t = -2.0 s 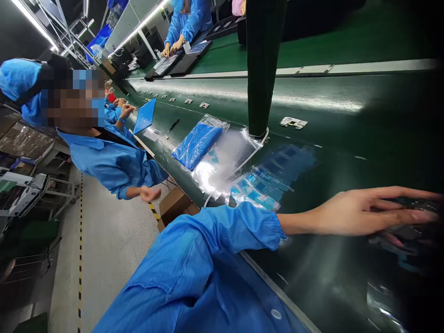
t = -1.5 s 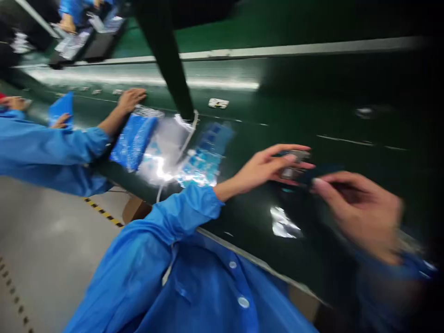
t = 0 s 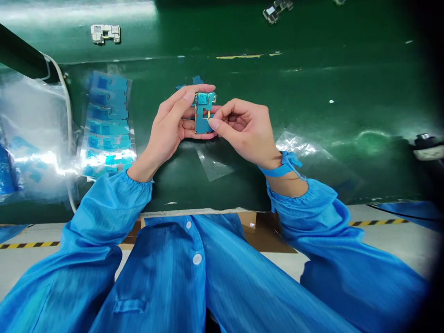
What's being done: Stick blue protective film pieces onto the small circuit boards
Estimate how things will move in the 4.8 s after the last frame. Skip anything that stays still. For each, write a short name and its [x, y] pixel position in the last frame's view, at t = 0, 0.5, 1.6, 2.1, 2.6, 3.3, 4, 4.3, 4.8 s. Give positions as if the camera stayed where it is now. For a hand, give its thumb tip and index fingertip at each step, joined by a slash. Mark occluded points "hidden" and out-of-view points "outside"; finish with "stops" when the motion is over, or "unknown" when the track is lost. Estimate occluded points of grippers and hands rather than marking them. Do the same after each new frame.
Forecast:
small circuit board: [204, 112] [204, 112] [202, 114] [199, 106] [197, 116] [255, 12] stops
small circuit board: [105, 34] [105, 34] [105, 34] [105, 34] [105, 34] [158, 39] [169, 85] [181, 93] [179, 95]
blue protective film piece: [203, 114] [203, 114] [201, 116] [199, 106] [197, 118] [255, 12] stops
blue protective film piece: hidden hidden hidden hidden hidden hidden hidden [193, 117] [221, 81]
left hand: [198, 87]/[214, 90] [197, 84]/[214, 92] [203, 88]/[213, 91] [216, 108]/[205, 78] [212, 103]/[210, 101] [174, 92]/[182, 85] [159, 69]/[169, 63] [180, 87]/[188, 94] [189, 93]/[189, 90]
right hand: [209, 122]/[215, 127] [204, 123]/[216, 126] [206, 124]/[216, 127] [224, 101]/[221, 106] [203, 125]/[209, 131] [147, 46]/[149, 30] [203, 127]/[195, 105] [199, 136]/[193, 125] [213, 104]/[225, 100]

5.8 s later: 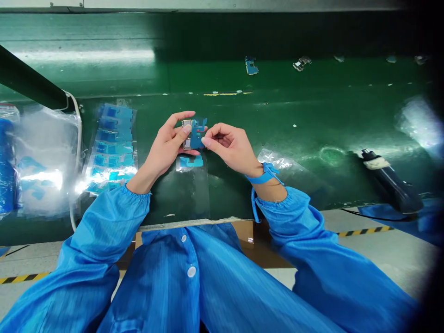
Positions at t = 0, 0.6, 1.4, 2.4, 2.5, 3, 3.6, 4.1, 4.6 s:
small circuit board: [189, 134] [195, 137] [194, 140] [194, 141] [195, 141] [195, 142] [197, 141] [200, 139] [204, 129]
left hand: [193, 123]/[197, 116] [187, 118]/[201, 119] [191, 121]/[203, 121] [188, 119]/[204, 122] [188, 120]/[204, 122] [194, 122]/[204, 122] [193, 121]/[204, 122] [204, 134]/[203, 118] [204, 140]/[195, 107]
right hand: [201, 141]/[206, 143] [199, 145]/[204, 148] [202, 146]/[206, 147] [203, 146]/[207, 147] [204, 147]/[207, 147] [201, 146]/[208, 146] [200, 146]/[207, 146] [198, 146]/[206, 146] [213, 132]/[208, 136]

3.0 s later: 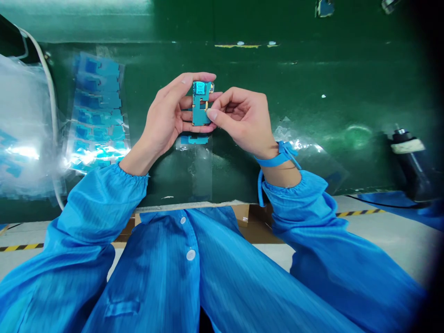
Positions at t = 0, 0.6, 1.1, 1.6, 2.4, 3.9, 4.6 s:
small circuit board: [202, 104] [205, 102] [211, 98] [223, 74] [209, 74] outside outside
blue protective film piece: [201, 105] [204, 102] [210, 99] [222, 74] [209, 74] outside outside
stack of clear plastic sheets: [24, 128] [24, 128] [24, 128] [24, 128] [24, 128] [24, 128] [38, 130]
left hand: [200, 73]/[213, 80] [199, 73]/[213, 79] [213, 96]/[212, 75] [214, 102]/[202, 53] [203, 75]/[192, 59] [154, 133]/[137, 91] [38, 99]/outside
right hand: [208, 113]/[215, 116] [207, 113]/[214, 116] [204, 114]/[213, 116] [227, 90]/[218, 101] [211, 87]/[215, 98] [222, 118]/[226, 118] [217, 127]/[220, 127]

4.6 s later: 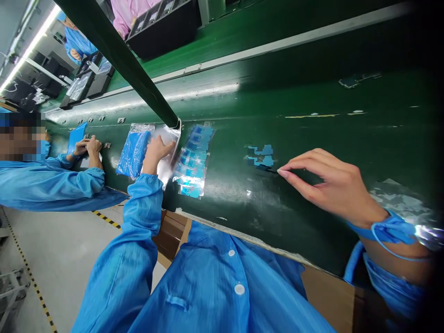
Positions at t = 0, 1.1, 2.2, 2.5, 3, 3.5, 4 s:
stack of clear plastic sheets: [165, 155] [163, 156] [159, 155] [158, 154] [155, 151] [147, 153] [156, 154]
left hand: [173, 142]/[159, 137] [173, 143]/[163, 130] [163, 141]/[157, 130] unknown

